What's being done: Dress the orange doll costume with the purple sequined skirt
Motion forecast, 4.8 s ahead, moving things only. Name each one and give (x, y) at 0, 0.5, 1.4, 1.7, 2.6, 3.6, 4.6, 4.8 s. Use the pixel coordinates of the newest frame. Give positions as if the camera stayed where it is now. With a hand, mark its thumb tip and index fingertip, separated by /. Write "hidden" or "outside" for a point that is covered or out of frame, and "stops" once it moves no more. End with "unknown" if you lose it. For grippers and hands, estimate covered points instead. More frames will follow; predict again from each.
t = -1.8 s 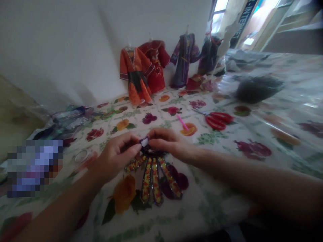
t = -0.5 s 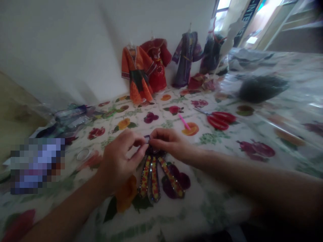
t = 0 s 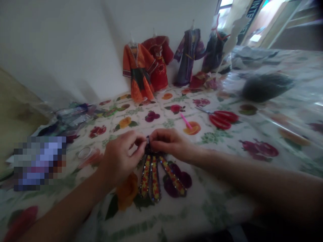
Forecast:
left hand: (143, 143)/(145, 143) (145, 145)/(147, 143) (144, 145)/(145, 147) (145, 146)/(146, 148) (146, 147)/(147, 147) (143, 144)/(144, 146) (142, 136)/(141, 140) (141, 137)/(141, 140)
right hand: (151, 146)/(151, 146) (151, 145)/(151, 146) (150, 145)/(151, 146) (150, 147)/(152, 147) (152, 147)/(153, 147) (152, 146)/(153, 145) (153, 139)/(152, 139) (151, 141)/(151, 140)

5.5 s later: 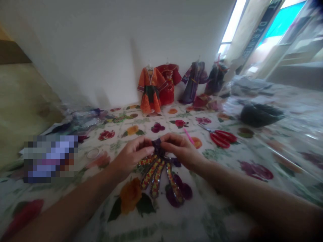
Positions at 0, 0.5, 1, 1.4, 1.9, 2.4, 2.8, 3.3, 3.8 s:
purple sequined skirt with colorful strips: (159, 165) (160, 165) (157, 164) (157, 161) (153, 159) (150, 157) (151, 149) (150, 147) (142, 146)
left hand: (155, 148)/(155, 148) (153, 145)/(153, 147) (148, 140)/(148, 142) (148, 146)/(143, 140) unknown
right hand: (161, 144)/(159, 145) (159, 145)/(158, 145) (161, 144)/(159, 143) (199, 101)/(193, 104) (280, 97)/(279, 100) (273, 102)/(272, 104) (248, 87)/(247, 89) (165, 68)/(164, 67) (149, 63)/(148, 64)

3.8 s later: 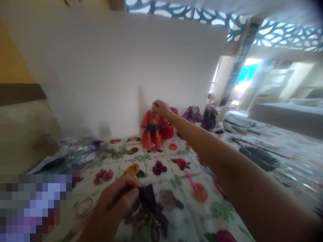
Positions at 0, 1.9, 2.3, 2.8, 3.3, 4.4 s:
purple sequined skirt with colorful strips: (149, 214) outside (147, 232) (132, 232) (121, 236) hidden
orange doll costume on a small mannequin: (152, 128) (179, 151) (168, 145) (158, 147) (159, 148) (161, 148)
left hand: (138, 187)/(137, 193) (128, 189)/(127, 185) (124, 186)/(121, 187) (116, 187)/(115, 186) (112, 183)/(114, 182) (127, 191)/(128, 186)
right hand: (153, 106)/(152, 106) (184, 119)/(184, 120) (171, 115)/(171, 116) (159, 116)/(159, 118) (158, 117)/(161, 117) (181, 219)/(179, 216)

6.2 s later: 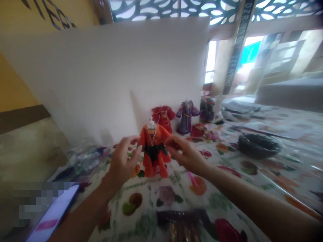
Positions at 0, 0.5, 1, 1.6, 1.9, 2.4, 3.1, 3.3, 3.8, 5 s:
left hand: (141, 147)/(140, 140) (147, 129)/(147, 124) (152, 131)/(151, 124) (147, 128)/(150, 123) (150, 129)/(151, 123) (150, 129)/(151, 124) (150, 129)/(152, 121) (150, 129)/(152, 121) (148, 126)/(151, 120) (154, 121)/(152, 123)
right hand: (168, 147)/(166, 147) (165, 130)/(164, 131) (168, 127)/(164, 126) (159, 125)/(156, 123) (157, 126)/(154, 124) (159, 122)/(155, 119) (158, 120)/(153, 119) stops

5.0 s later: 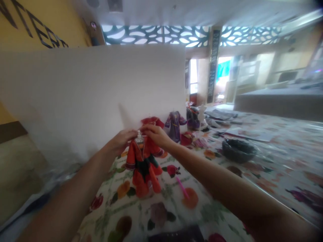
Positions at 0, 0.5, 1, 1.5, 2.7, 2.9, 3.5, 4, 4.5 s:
left hand: (141, 134)/(140, 135) (140, 133)/(139, 135) (128, 143)/(128, 142) (141, 165)/(142, 164) (140, 166)/(138, 163) (142, 165)/(143, 168) (142, 159)/(141, 166) (137, 171)/(136, 174) (137, 155)/(133, 147)
right hand: (146, 132)/(139, 132) (147, 132)/(142, 131) (157, 144)/(153, 143) (148, 162)/(146, 163) (145, 157)/(148, 159) (146, 157)/(149, 159) (144, 158)/(150, 161) (150, 161)/(154, 165) (147, 150)/(149, 136)

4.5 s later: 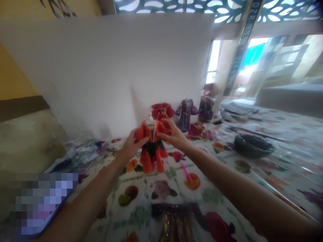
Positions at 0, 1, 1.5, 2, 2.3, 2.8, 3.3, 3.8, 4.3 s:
left hand: (147, 137)/(143, 129) (154, 138)/(152, 128) (150, 135)/(149, 128) (152, 136)/(150, 130) (154, 136)/(152, 128) (154, 135)/(151, 128) (155, 136)/(152, 128) (155, 137)/(152, 130) (156, 137)/(152, 132)
right hand: (157, 133)/(160, 121) (154, 137)/(153, 123) (154, 135)/(154, 123) (152, 137)/(153, 123) (154, 137)/(154, 123) (156, 139)/(154, 130) (156, 137)/(156, 130) (160, 138)/(159, 124) (188, 186)/(183, 185)

